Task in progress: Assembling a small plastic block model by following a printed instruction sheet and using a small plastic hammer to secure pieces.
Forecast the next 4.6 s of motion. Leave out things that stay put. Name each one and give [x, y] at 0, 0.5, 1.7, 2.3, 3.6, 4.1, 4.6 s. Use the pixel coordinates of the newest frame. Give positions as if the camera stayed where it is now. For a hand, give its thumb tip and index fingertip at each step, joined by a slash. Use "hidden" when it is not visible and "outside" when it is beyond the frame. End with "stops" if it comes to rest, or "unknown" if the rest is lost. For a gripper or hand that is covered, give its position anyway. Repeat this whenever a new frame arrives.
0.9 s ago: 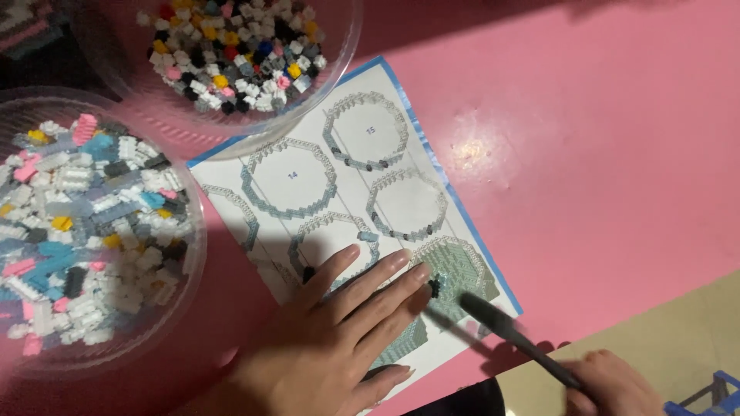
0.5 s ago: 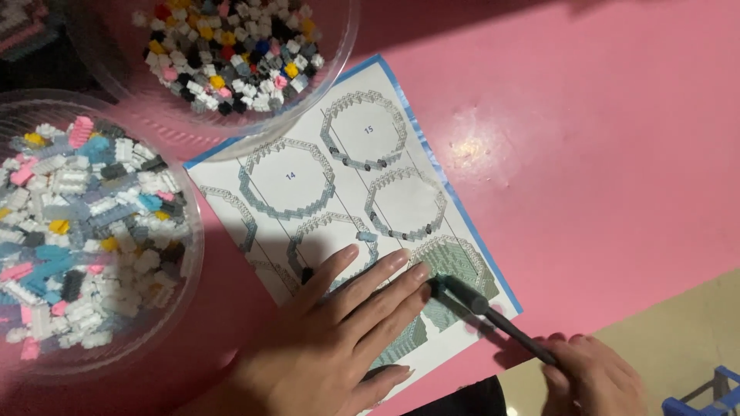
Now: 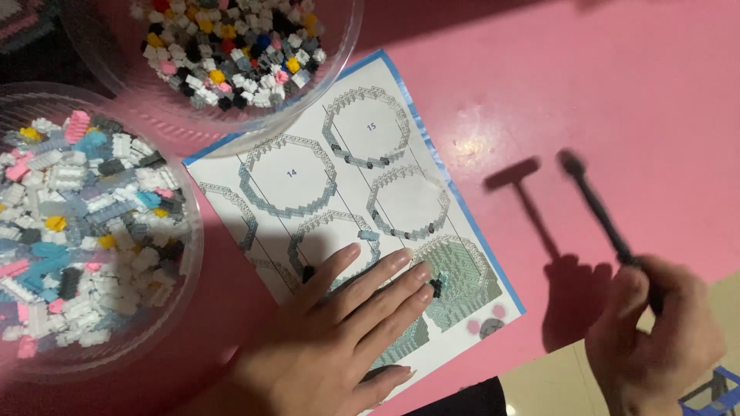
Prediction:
small black plastic hammer: [604, 220] [553, 165] stops
small blue-grey block: [368, 235] [371, 235] [469, 289] [465, 290] [456, 277] [454, 277] [449, 276]
left hand: [413, 382]/[426, 288] [406, 382]/[400, 302] [415, 378]/[422, 285] [415, 375]/[419, 291] stops
right hand: [636, 279]/[640, 280] [391, 240]/[410, 209] [478, 318]/[492, 267] [472, 313]/[479, 271] [465, 292]/[469, 261] [460, 290]/[468, 257] [478, 297]/[473, 260]

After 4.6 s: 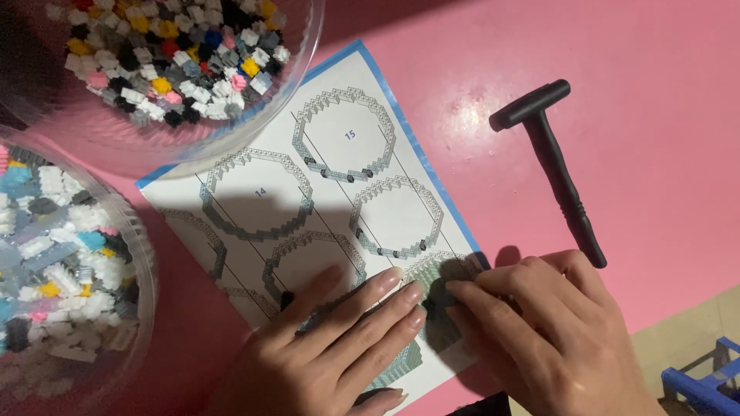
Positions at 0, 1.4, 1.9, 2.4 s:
small black plastic hammer: [558, 171] [521, 356] [532, 360] [582, 215]
right hand: [474, 320]/[468, 282] [575, 383]/[566, 375] [572, 360]/[562, 355] [612, 273]/[613, 265]

